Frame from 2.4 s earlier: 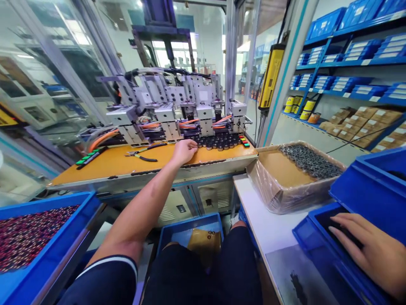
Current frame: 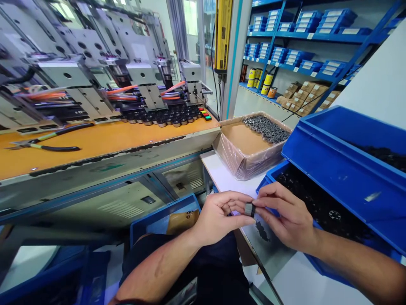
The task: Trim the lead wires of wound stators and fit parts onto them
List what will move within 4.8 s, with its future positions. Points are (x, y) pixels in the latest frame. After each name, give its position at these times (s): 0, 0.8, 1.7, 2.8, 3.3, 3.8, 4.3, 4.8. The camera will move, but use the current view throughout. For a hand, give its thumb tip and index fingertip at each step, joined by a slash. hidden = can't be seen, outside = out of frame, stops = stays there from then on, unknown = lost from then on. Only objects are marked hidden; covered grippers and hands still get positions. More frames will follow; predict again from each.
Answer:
grey metal stator core: (249, 208) (246, 208) (248, 207) (220, 196) (224, 199) (230, 197) (253, 207) (250, 210)
black plastic end cap: (254, 210) (252, 210) (252, 204) hidden (220, 198) (226, 196) (249, 206) (245, 209)
black plastic end cap: hidden hidden hidden hidden hidden (311, 151) (258, 208) (256, 211)
left hand: (257, 227)/(253, 202) (255, 228)/(251, 200) (259, 226)/(249, 197) (221, 202)/(220, 196) (235, 210)/(231, 195) (238, 212)/(236, 191) (263, 225)/(258, 200) (259, 229)/(255, 203)

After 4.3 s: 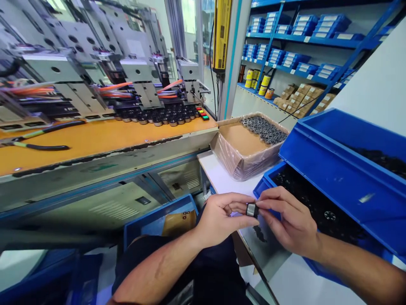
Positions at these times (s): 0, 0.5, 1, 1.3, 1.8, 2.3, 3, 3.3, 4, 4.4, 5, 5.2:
grey metal stator core: (251, 209) (248, 212) (255, 217) (253, 220) (255, 212) (250, 210) (143, 122) hidden hidden hidden hidden hidden
grey metal stator core: hidden hidden hidden hidden hidden hidden hidden hidden hidden (255, 145) (228, 209) (237, 216)
left hand: (261, 228)/(256, 203) (257, 232)/(254, 205) (268, 238)/(257, 206) (258, 228)/(258, 214) (251, 219)/(254, 196) (256, 219)/(252, 207) (146, 127)/(146, 123) (195, 130)/(195, 122) (268, 142)/(266, 138) (259, 150)/(261, 145) (237, 228)/(234, 202) (247, 236)/(243, 208)
right hand: (266, 209)/(256, 206) (262, 218)/(254, 212) (260, 225)/(257, 214) (262, 222)/(254, 214) (259, 216)/(255, 207) (258, 216)/(253, 208) (270, 200)/(264, 187) (280, 192)/(275, 187) (288, 197)/(283, 202) (285, 189)/(282, 192) (252, 218)/(249, 216) (250, 222)/(246, 223)

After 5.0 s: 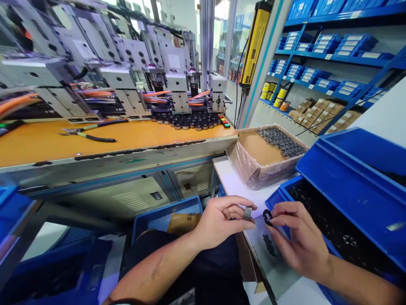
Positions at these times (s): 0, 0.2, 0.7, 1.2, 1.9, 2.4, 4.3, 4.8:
grey metal stator core: (248, 213) (256, 220) (259, 222) (260, 223) (259, 223) (258, 222) (237, 213) (231, 207)
black plastic end cap: (268, 217) (262, 222) (264, 224) (265, 225) (264, 225) (263, 224) hidden (226, 206)
left hand: (257, 231)/(254, 207) (266, 241)/(263, 214) (268, 244)/(265, 215) (269, 244)/(264, 215) (269, 243)/(266, 215) (268, 241)/(265, 214) (244, 225)/(239, 211) (240, 223)/(238, 203)

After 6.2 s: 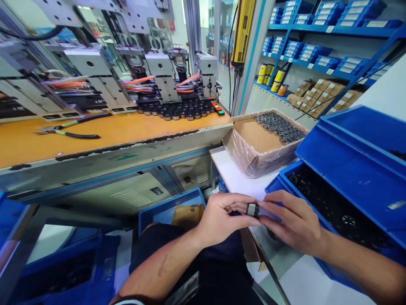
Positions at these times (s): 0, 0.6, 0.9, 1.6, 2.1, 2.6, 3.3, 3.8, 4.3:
grey metal stator core: (251, 209) (252, 213) (259, 215) (263, 215) (266, 215) (266, 213) (180, 118) hidden hidden
black plastic end cap: (257, 211) (257, 216) (264, 215) (263, 208) (267, 211) (266, 207) hidden hidden hidden
left hand: (263, 229)/(258, 202) (262, 232)/(259, 205) (272, 235)/(261, 206) (261, 219)/(265, 193) (262, 216)/(264, 207) (261, 211)/(263, 200) (184, 122)/(183, 121) (254, 129)/(255, 121) (289, 143)/(286, 139)
right hand: (262, 215)/(259, 206) (263, 220)/(258, 211) (264, 222)/(261, 210) (269, 217)/(265, 206) (277, 218)/(268, 213) (270, 215)/(265, 210) (296, 186)/(294, 184) (302, 200)/(298, 205) (299, 193)/(295, 198)

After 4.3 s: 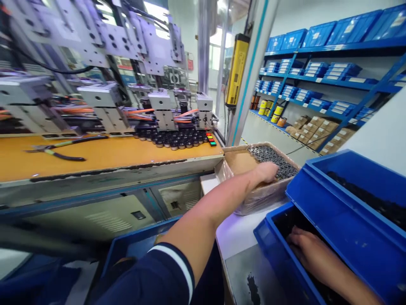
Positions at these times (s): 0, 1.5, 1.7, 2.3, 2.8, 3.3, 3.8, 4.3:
left hand: (280, 180)/(278, 175) outside/(230, 265) outside/(231, 264) outside/(232, 264) outside/(232, 263) outside/(234, 264) outside/(232, 261) outside/(230, 261)
right hand: (290, 244)/(286, 249) (233, 290)/(229, 276) (233, 290)/(226, 277) (233, 289)/(227, 277) (233, 288)/(229, 275) (233, 286)/(227, 274) (233, 281)/(225, 269) (229, 284)/(225, 272)

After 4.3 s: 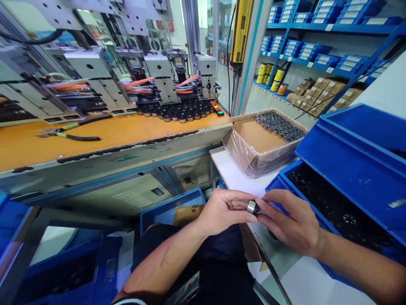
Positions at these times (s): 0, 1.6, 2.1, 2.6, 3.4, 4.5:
grey metal stator core: (252, 207) (244, 214) (241, 206) (236, 202) outside outside
black plastic end cap: (256, 208) (241, 210) (237, 205) (232, 201) outside hidden
black plastic end cap: hidden hidden hidden (296, 175) outside outside
left hand: (259, 225)/(259, 200) (257, 245)/(256, 204) (251, 224)/(250, 202) (246, 225)/(245, 195) outside/(107, 267) outside

